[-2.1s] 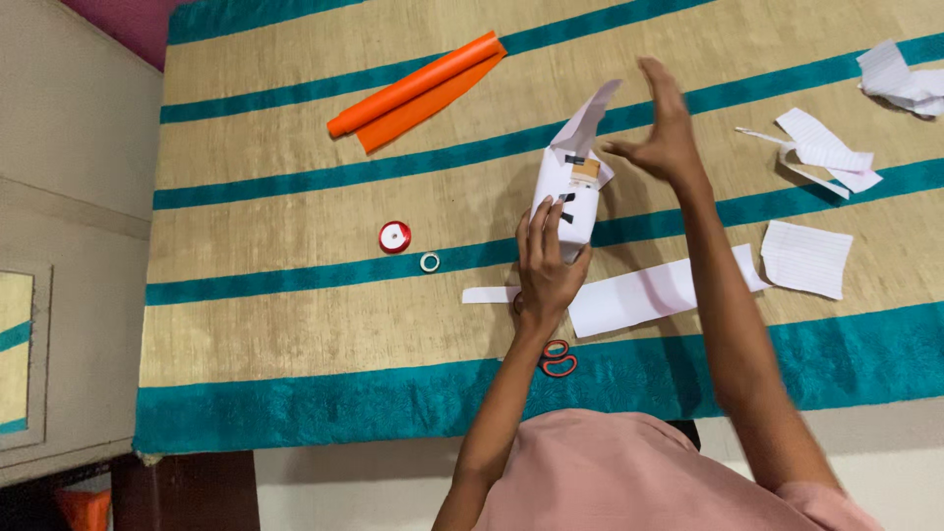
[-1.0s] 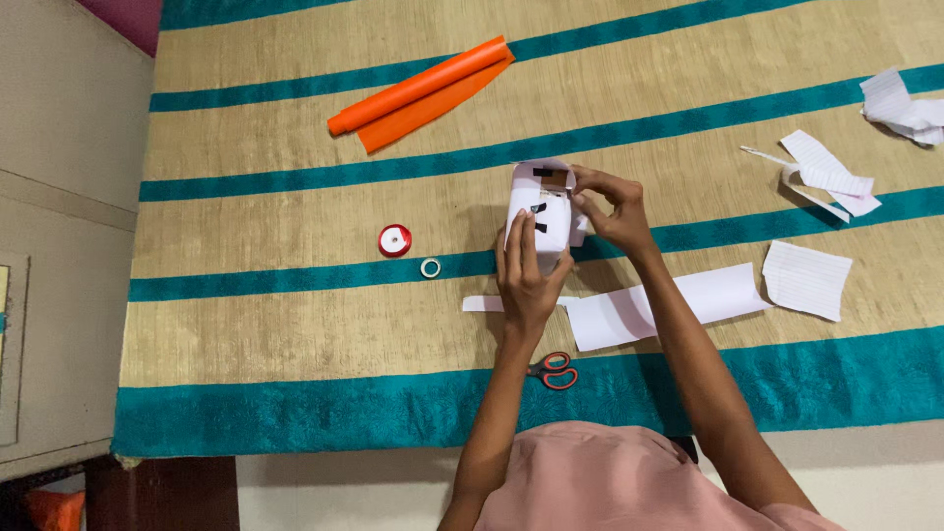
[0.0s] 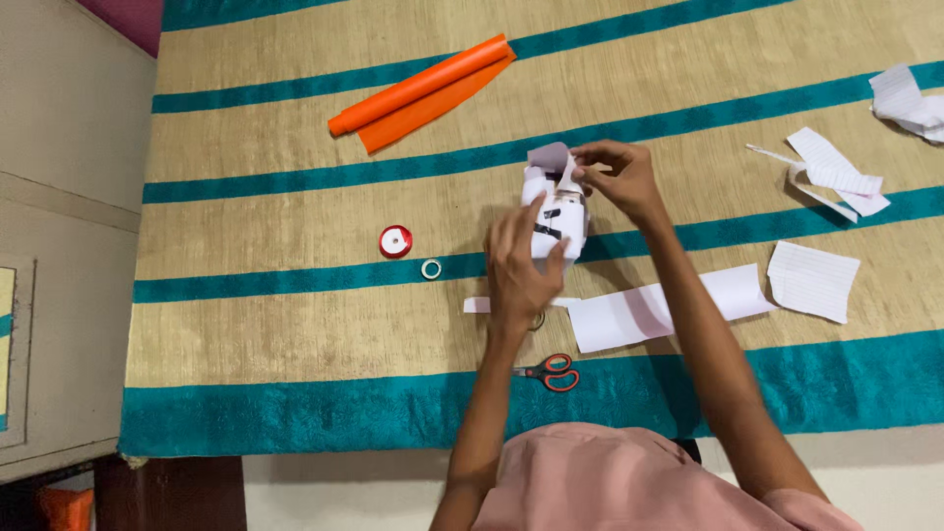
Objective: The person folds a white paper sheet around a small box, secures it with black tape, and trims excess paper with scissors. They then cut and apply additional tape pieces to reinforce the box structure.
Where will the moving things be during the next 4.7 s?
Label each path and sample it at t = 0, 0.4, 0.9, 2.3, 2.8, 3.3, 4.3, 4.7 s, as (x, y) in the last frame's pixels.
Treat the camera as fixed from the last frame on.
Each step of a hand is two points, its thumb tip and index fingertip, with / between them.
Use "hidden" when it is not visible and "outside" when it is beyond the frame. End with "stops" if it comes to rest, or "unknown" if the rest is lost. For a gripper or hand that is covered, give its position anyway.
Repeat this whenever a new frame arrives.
small box wrapped in white paper: (556, 209) (550, 224) (554, 229) (549, 220) (551, 224) (549, 229) (565, 219) (559, 220)
left hand: (566, 238)/(540, 194) (559, 186)/(534, 147) (539, 184)/(545, 161) (531, 183)/(518, 146) (528, 187)/(542, 178) (541, 239)/(525, 185) (578, 263)/(541, 194) (519, 270)/(501, 247)
right hand: (575, 170)/(573, 155) (567, 202)/(569, 174) (572, 208)/(570, 181) (574, 189)/(578, 155) (596, 192)/(576, 184) (621, 193)/(606, 183) (582, 339)/(573, 323) (550, 338)/(540, 319)

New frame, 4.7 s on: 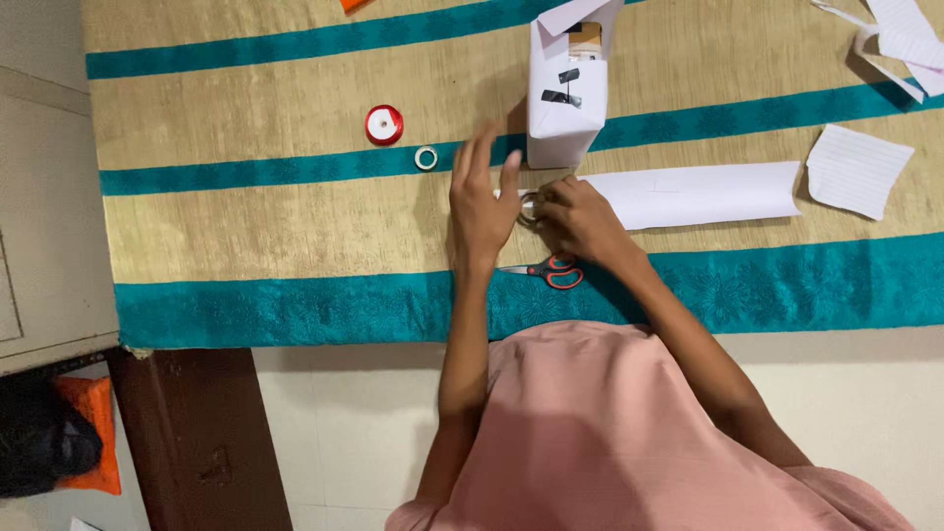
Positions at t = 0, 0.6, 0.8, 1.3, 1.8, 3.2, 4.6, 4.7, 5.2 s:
black tape roll: (531, 209) (544, 213) (546, 205) (547, 204) (553, 200) (539, 240) (556, 276) (560, 275) (563, 272)
left hand: (516, 154)/(494, 125) (530, 212)/(530, 190) (527, 210)/(527, 190) (534, 220)/(534, 209) (534, 222)/(538, 211) (523, 250)/(534, 228) (546, 282)/(538, 264) (537, 271)/(542, 261) (538, 266)/(539, 263)
right hand: (547, 232)/(537, 211) (553, 230)/(548, 218) (556, 222)/(552, 207) (549, 229)/(549, 208) (554, 224)/(557, 203) (560, 246)/(546, 231) (561, 251)/(546, 255) stops

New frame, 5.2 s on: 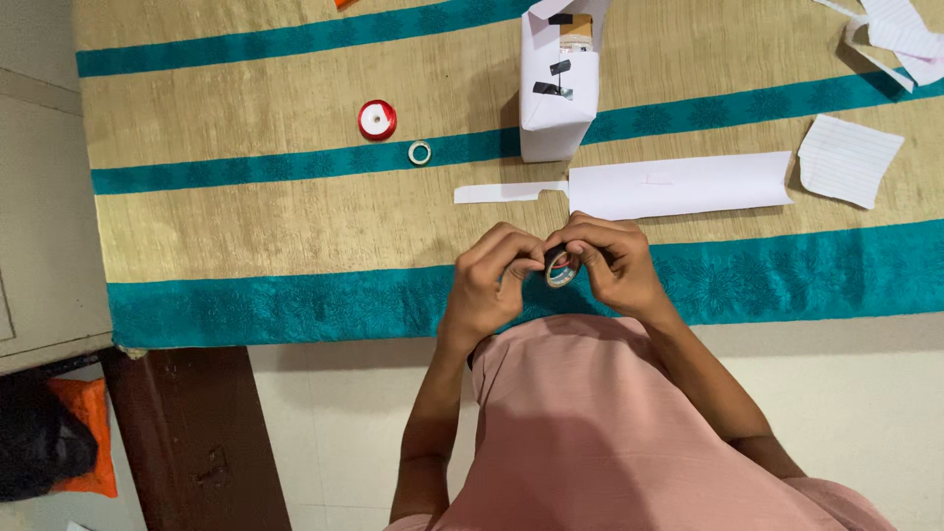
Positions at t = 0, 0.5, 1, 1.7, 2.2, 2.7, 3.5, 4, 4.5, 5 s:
black tape roll: (561, 265) (555, 257) (547, 238) (543, 216) (502, 230) (474, 235) (490, 230) (500, 147) stops
red and black scissors: (562, 264) (562, 264) (562, 264) (562, 264) (530, 269) (540, 249) (467, 261) (475, 263) (465, 287) (419, 328)
small black tape piece: hidden hidden hidden hidden hidden hidden hidden (404, 270) (404, 261) (324, 309)
left hand: (535, 259)/(536, 257) (525, 246)/(530, 239) (526, 245)/(483, 238) (528, 231)/(503, 233) (489, 225)/(470, 196) (453, 225)/(434, 199) (466, 230)/(437, 200) (414, 273)/(385, 235) (417, 267)/(364, 217) (338, 302)/(290, 310)
right hand: (564, 241)/(547, 248) (569, 227)/(547, 231) (562, 229)/(555, 239) (554, 221)/(549, 217) (567, 275)/(554, 257) (591, 257)/(593, 231) (562, 248)/(549, 215) (567, 250)/(558, 225) (568, 271)/(554, 246) (534, 293)/(530, 268)

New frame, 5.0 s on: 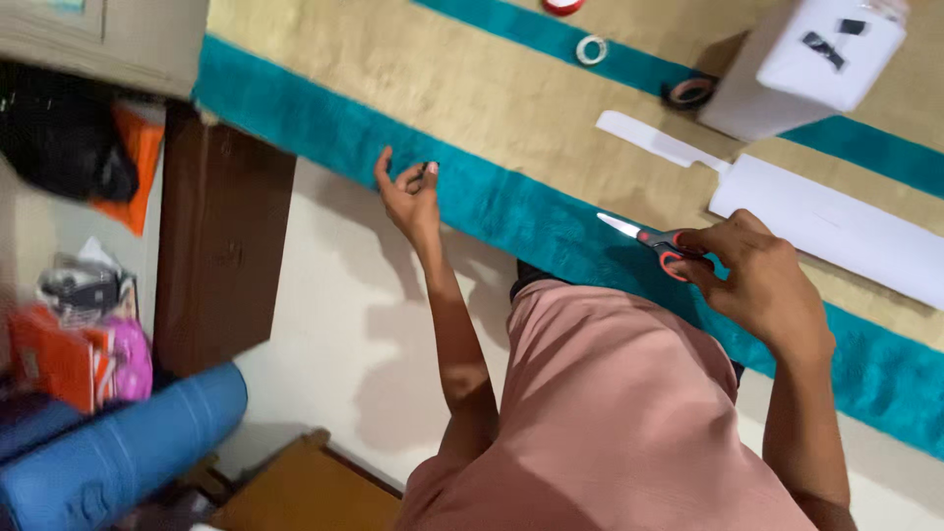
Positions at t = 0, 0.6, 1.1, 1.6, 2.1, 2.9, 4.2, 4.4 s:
black tape roll: (690, 91) (690, 91) (690, 91) (690, 91) (690, 91) (690, 91) (646, 193) (645, 211)
red and black scissors: (658, 242) (591, 260) (562, 288) (567, 292) (563, 293) (672, 249) (694, 167) (686, 215)
small black tape piece: (426, 168) (394, 198) (385, 198) (393, 205) (399, 194) (417, 188) stops
left hand: (436, 170)/(388, 151) (416, 191)/(373, 198) (410, 190)/(338, 191) (414, 197)/(372, 209) (420, 185)/(378, 223) (629, 126)/(652, 67) (590, 184)/(683, 74) (600, 176)/(704, 63)
right hand: (667, 270)/(676, 243) (629, 282)/(635, 257) (607, 307)/(613, 280) (606, 305)/(612, 280) (606, 314)/(609, 282) (670, 279)/(680, 258) (655, 213)/(661, 175) (661, 232)/(663, 203)

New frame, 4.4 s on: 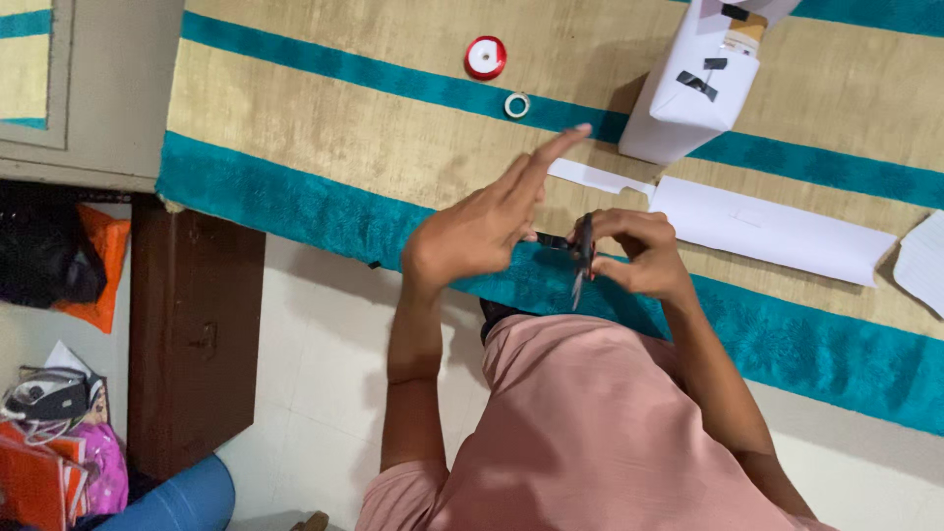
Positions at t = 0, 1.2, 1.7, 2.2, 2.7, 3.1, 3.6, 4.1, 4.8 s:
black tape roll: (578, 245) hidden (534, 220) (573, 248) stops
red and black scissors: (584, 257) (625, 192) (589, 200) (596, 242) (595, 250) stops
small black tape piece: hidden hidden hidden hidden (366, 264) (376, 261) (391, 248) (395, 246) (399, 251)
left hand: (523, 226)/(580, 129) (569, 181)/(711, 123) (526, 204)/(630, 124) (384, 254)/(369, 212) (370, 277)/(333, 274) (379, 274)/(364, 259) (398, 275)/(387, 250) (411, 267)/(392, 249) (387, 262)/(396, 260)
right hand: (588, 265)/(585, 239) (657, 225)/(648, 151) (618, 206)/(597, 178) (613, 257)/(616, 238) (614, 258)/(619, 241) (612, 266)/(616, 246) stops

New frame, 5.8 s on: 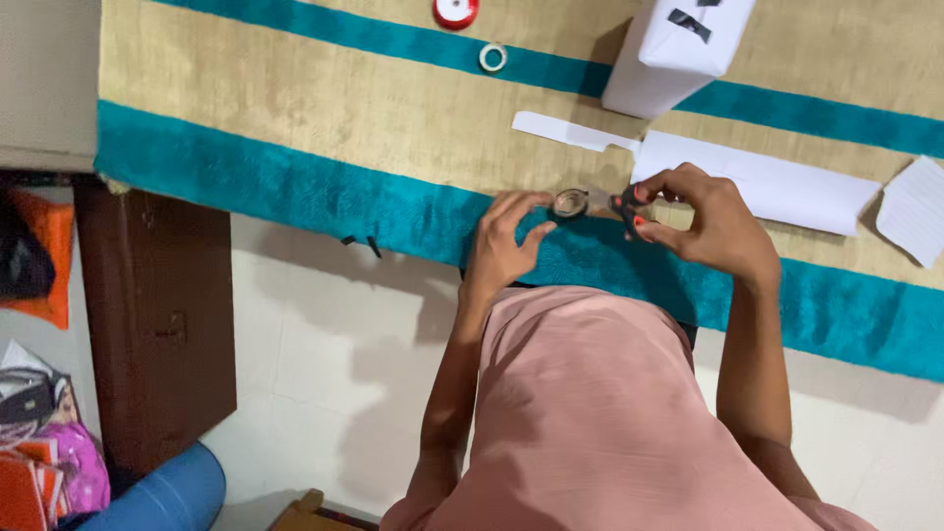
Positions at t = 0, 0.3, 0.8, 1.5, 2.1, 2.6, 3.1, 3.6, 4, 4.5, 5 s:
black tape roll: (571, 204) (606, 215) (601, 223) (598, 228) (588, 226) (594, 204) (574, 204) (549, 204) (535, 226) stops
red and black scissors: (622, 207) (650, 192) (623, 199) (614, 198) (605, 200) (624, 171) (648, 183) (599, 198) (596, 216) (573, 227) (574, 226)
small black tape piece: hidden hidden hidden hidden hidden hidden hidden hidden (441, 206) (388, 240) (379, 241)
left hand: (553, 228)/(552, 196) (603, 230)/(616, 192) (610, 239)/(611, 201) (590, 214)/(605, 199) (579, 203)/(586, 198) (561, 196)/(568, 196) (554, 183)/(569, 181) (541, 190)/(559, 179) (425, 210)/(419, 211) (397, 234)/(385, 242) (383, 236)/(376, 246)
right hand: (638, 230)/(642, 196) (658, 221)/(673, 193) (623, 221)/(630, 196) (611, 218)/(623, 198) (604, 219)/(614, 200) (609, 193)/(609, 194) (636, 205)/(653, 184) (613, 220)/(625, 192) (609, 231)/(614, 212) (590, 241)/(595, 222) (589, 242)/(596, 223)

